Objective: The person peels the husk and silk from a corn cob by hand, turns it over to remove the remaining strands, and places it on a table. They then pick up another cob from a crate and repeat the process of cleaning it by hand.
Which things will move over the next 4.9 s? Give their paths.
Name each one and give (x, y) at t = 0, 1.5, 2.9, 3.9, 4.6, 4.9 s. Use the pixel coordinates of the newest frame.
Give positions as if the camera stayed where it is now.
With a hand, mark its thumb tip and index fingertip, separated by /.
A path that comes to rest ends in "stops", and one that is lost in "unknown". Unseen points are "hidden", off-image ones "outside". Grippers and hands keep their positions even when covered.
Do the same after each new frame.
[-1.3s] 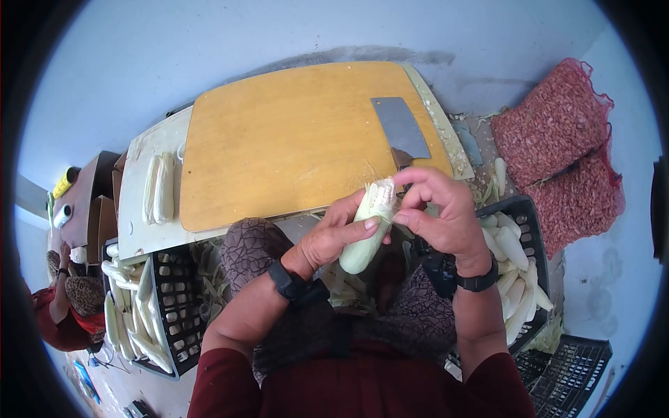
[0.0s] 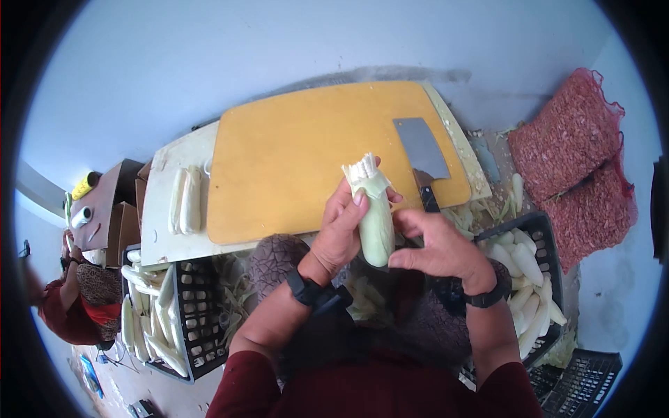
pale green corn cob in husk: (374, 213) (390, 207) (405, 195) stops
left hand: (368, 195)/(378, 163) (402, 217)/(407, 176) (374, 182)/(377, 171) (378, 179)/(372, 176) (345, 155)/(345, 165) (350, 158)/(354, 166)
right hand: (390, 256)/(393, 218) (380, 252)/(381, 208) (397, 224)/(421, 204) (393, 230)/(417, 208) (403, 228)/(424, 207) (397, 234)/(413, 209)

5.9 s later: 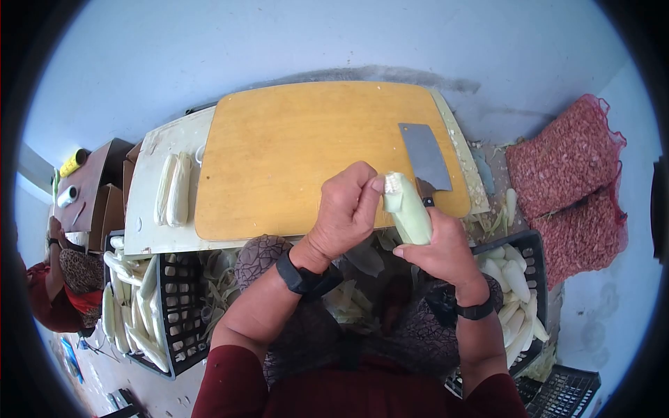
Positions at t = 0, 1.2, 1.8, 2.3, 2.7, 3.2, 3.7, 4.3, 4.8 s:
left hand: (376, 178)/(371, 190) (335, 147)/(346, 157) (395, 202)/(394, 166) (384, 185)/(383, 158) (376, 178)/(374, 166) (385, 186)/(375, 186) (389, 195)/(382, 192) (373, 175)/(369, 174) (381, 175)/(370, 179)
right hand: (400, 249)/(416, 225) (398, 240)/(421, 221) (395, 242)/(420, 210) (401, 240)/(422, 210) unknown

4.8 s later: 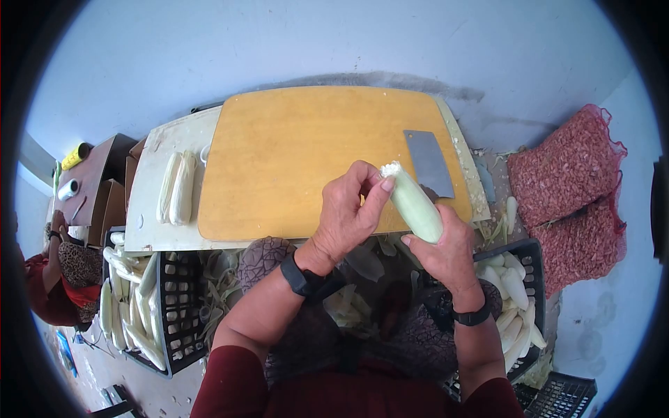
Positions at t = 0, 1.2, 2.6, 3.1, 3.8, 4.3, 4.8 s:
pale green corn cob in husk: (413, 204) (406, 212) (428, 205) (415, 210) (418, 204) (421, 199) (421, 213)
left hand: (388, 181)/(376, 185) (370, 186)/(379, 182) (371, 206)/(376, 199) (389, 195)/(395, 179) (339, 146)/(352, 160) (431, 230)/(437, 212) (428, 239)/(436, 206)
right hand: (407, 239)/(428, 214) (404, 251)/(419, 232) (424, 248)/(421, 218) (412, 254)/(413, 226) (415, 243)/(419, 224) (409, 234)/(423, 215) (447, 236)/(461, 203)

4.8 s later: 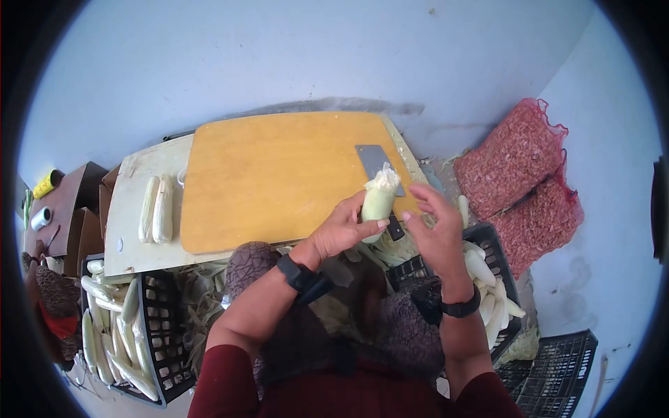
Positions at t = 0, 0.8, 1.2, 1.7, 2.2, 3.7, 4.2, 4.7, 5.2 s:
pale green corn cob in husk: (377, 204) (373, 207) (373, 208) (355, 207) (363, 211) (366, 216) (367, 214) stops
left hand: (387, 222)/(390, 197) (383, 230)/(375, 204) (383, 230)/(380, 207) (367, 228)/(362, 202) (371, 231)/(363, 204) (371, 238)/(360, 213) (373, 237)/(360, 211) (372, 236)/(358, 211) (367, 234)/(348, 207)
right hand: (401, 216)/(409, 188) (390, 196)/(394, 176) (394, 197)/(398, 190) (381, 180)/(381, 170) (387, 187)/(390, 176) (390, 201)/(394, 195) (394, 203)/(394, 195) (391, 203)/(394, 197) (388, 203)/(391, 202)

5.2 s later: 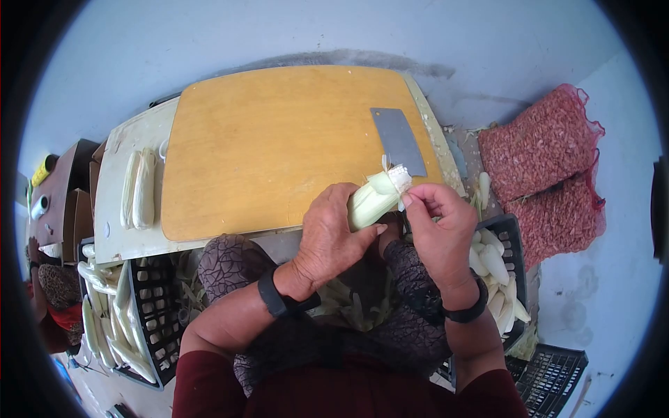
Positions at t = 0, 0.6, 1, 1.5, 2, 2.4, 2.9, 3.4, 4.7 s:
pale green corn cob in husk: (375, 199) (379, 202) (382, 206) (381, 207) (386, 213) (384, 214) (379, 206) (381, 212) (384, 213)
left hand: (377, 228)/(356, 192) (373, 230)/(359, 193) (378, 236)/(362, 199) (379, 237)/(364, 202) (385, 242)/(372, 199) (382, 241)/(370, 199) (381, 237)/(374, 197) (381, 238)/(370, 198) (382, 241)/(371, 203)
right hand: (408, 197)/(413, 196) (415, 199)/(415, 203) (420, 204)/(418, 209) (414, 195)/(415, 209) (420, 203)/(421, 218) (442, 198)/(439, 213) (434, 208)/(438, 188) (416, 204)/(424, 195) (443, 196)/(446, 203)

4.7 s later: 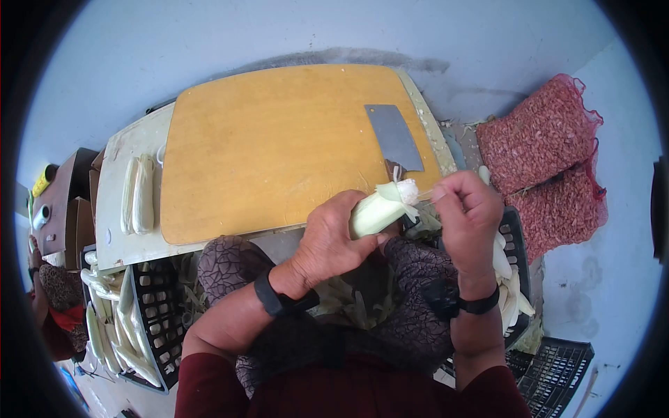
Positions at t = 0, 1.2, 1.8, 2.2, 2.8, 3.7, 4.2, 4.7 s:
pale green corn cob in husk: (380, 209) (374, 206) (375, 203) (377, 206) (379, 210) (385, 213) (389, 218) (355, 206)
left hand: (379, 237)/(366, 200) (380, 235)/(375, 196) (377, 232)/(367, 195) (377, 235)/(368, 194) (375, 236)/(366, 197) (375, 235)/(372, 195) (376, 238)/(378, 199) (375, 214)/(369, 177)
right hand: (438, 190)/(441, 197) (417, 201)/(419, 190) (428, 199)/(436, 201) (405, 198)/(422, 197) (416, 204)/(429, 214) (423, 194)/(430, 179) (434, 189)/(433, 190) (402, 208)/(415, 176)

